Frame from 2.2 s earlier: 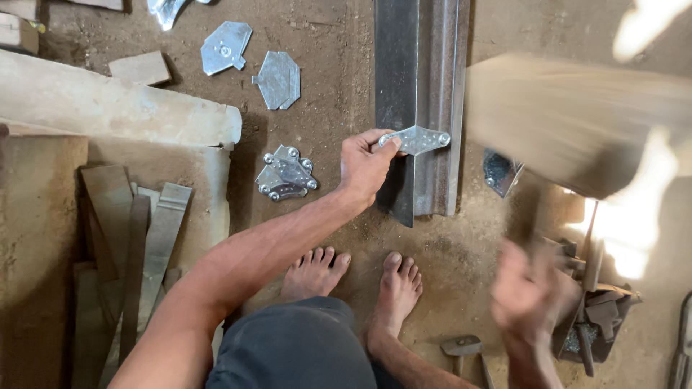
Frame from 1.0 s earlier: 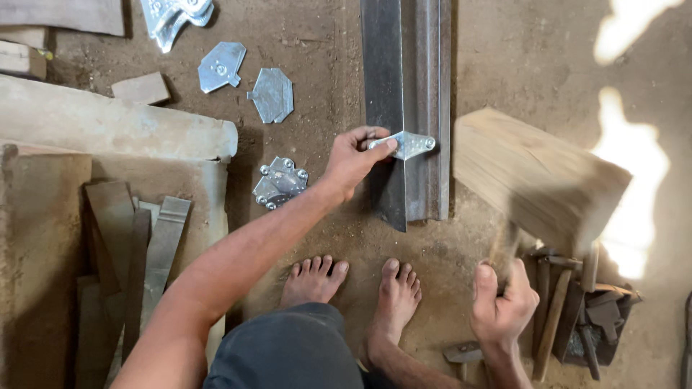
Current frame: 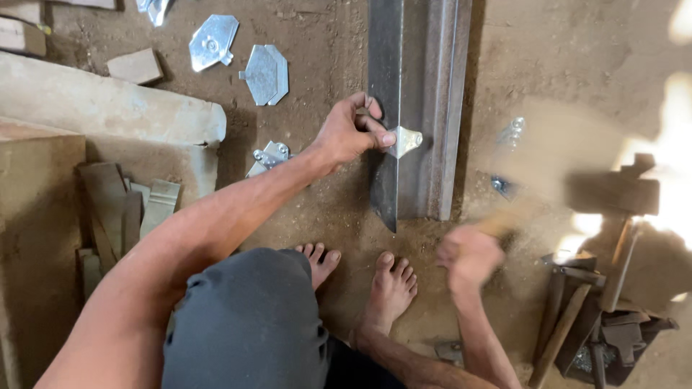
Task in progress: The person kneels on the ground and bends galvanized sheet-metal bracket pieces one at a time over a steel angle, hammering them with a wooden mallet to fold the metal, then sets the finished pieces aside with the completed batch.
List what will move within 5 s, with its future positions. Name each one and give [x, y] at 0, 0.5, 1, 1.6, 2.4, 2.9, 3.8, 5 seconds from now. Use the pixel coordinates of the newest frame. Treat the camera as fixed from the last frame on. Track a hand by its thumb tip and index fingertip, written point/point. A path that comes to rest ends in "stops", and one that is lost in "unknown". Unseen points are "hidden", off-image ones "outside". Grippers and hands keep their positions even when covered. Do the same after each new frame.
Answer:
wooden mallet: [562, 157] [607, 124] [624, 317] [592, 195] [510, 195] [492, 169] [579, 327] [441, 245]
diamond-shaped metal bracket: [402, 140] [401, 141] [401, 141] [400, 141] [397, 154] [401, 155] [403, 156] [355, 244]
left hand: [391, 137]/[377, 117] [393, 137]/[378, 119] [393, 139]/[377, 120] [398, 138]/[386, 112] [384, 155]/[381, 141] [392, 156]/[379, 140] [393, 158]/[378, 143] [346, 236]/[343, 241]
right hand: [472, 225]/[452, 239] [515, 235]/[491, 244] [546, 273]/[515, 272] [495, 274]/[475, 275] [454, 279]/[444, 289] [478, 262]/[461, 270] [543, 320]/[531, 303] [363, 252]/[367, 251]

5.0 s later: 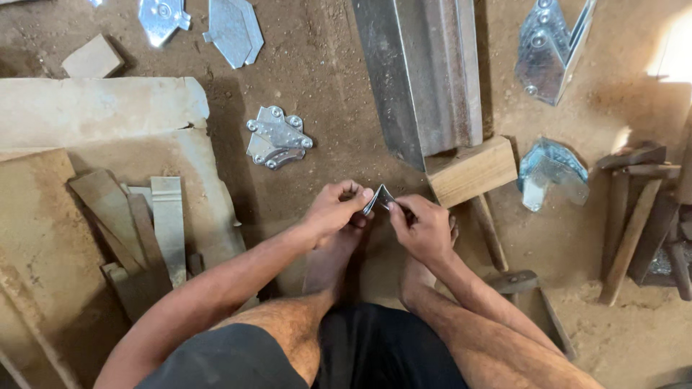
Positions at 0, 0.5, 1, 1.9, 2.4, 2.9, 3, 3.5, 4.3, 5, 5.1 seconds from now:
diamond-shaped metal bracket: [381, 198] [379, 192] [381, 206] [382, 205] [374, 202] [381, 195] [387, 197] [421, 198] [556, 45] stops
diamond-shaped metal bracket: [279, 133] [279, 133] [279, 133] [279, 133] [279, 133] [279, 133] [279, 133] [279, 133] [380, 177] [410, 81] [410, 71]
stack of V-shaped metal brackets: [549, 51] [549, 51] [549, 51] [549, 51] [568, 75] outside outside stops
left hand: [369, 191]/[367, 198] [370, 186]/[366, 182] [374, 201]/[372, 194] [374, 198]/[373, 191] [366, 195]/[363, 187] [372, 191]/[369, 184] [378, 191]/[376, 186] [406, 228]/[404, 199] [370, 178]/[365, 177] [386, 94]/[395, 87] [383, 80]/[391, 73]
right hand: [391, 204]/[395, 202] [391, 197]/[392, 189] [556, 180]/[595, 174] [592, 7]/outside [532, 101]/[561, 62] [581, 1]/[560, 19] [507, 107]/[494, 111] [445, 183]/[436, 169] [434, 205]/[435, 178] [480, 189]/[499, 171] [476, 213]/[501, 204]

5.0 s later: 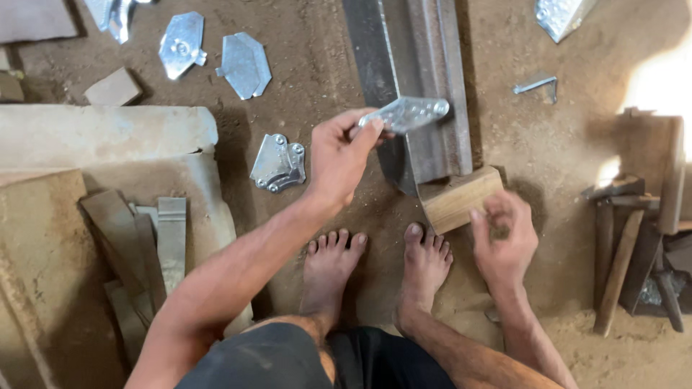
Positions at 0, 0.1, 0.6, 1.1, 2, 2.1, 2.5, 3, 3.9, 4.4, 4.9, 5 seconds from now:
wooden mallet: [461, 199] [461, 199] [598, 189] [516, 117] [497, 96] [485, 89] [474, 70] [659, 177] [546, 75] [581, 102] [557, 112] [567, 117]
left hand: [381, 126]/[389, 120] [379, 113]/[387, 108] [380, 115]/[389, 111] [380, 114]/[389, 110] [381, 114]/[390, 113] [382, 114]/[391, 112] [385, 113]/[393, 108] [384, 112]/[393, 110] [383, 112]/[391, 111] [385, 109]/[388, 102] [394, 105]/[383, 92] [393, 110]/[383, 93]
right hand: [470, 216]/[488, 198] [469, 238]/[492, 230] [530, 279]/[523, 268] [496, 235]/[500, 229] [492, 223]/[499, 215] [498, 226]/[504, 216] [508, 208]/[513, 213] [513, 236]/[516, 239] [520, 235]/[516, 227] [519, 229]/[513, 242] [512, 234]/[504, 245] [514, 235]/[505, 244]

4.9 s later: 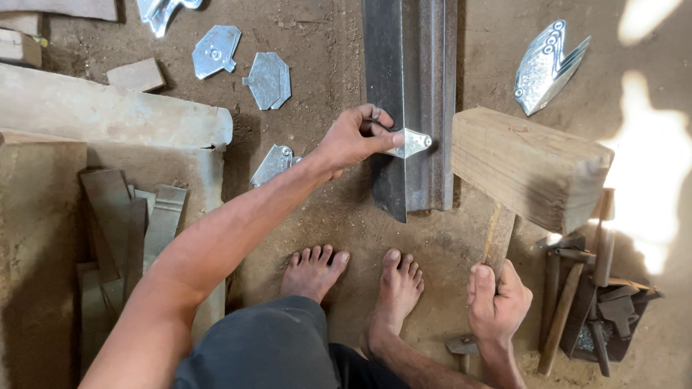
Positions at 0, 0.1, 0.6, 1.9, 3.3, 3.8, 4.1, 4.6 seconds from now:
wooden mallet: [530, 168] [536, 173] [542, 181] [502, 149] [451, 157] [603, 211] [596, 173] [539, 169]
right hand: [484, 265]/[476, 274] [486, 266]/[476, 274] [486, 265]/[473, 272] [479, 263]/[476, 274] [471, 262]/[480, 266] [500, 282]/[487, 276] [498, 283]/[505, 271] [483, 264]/[472, 270]

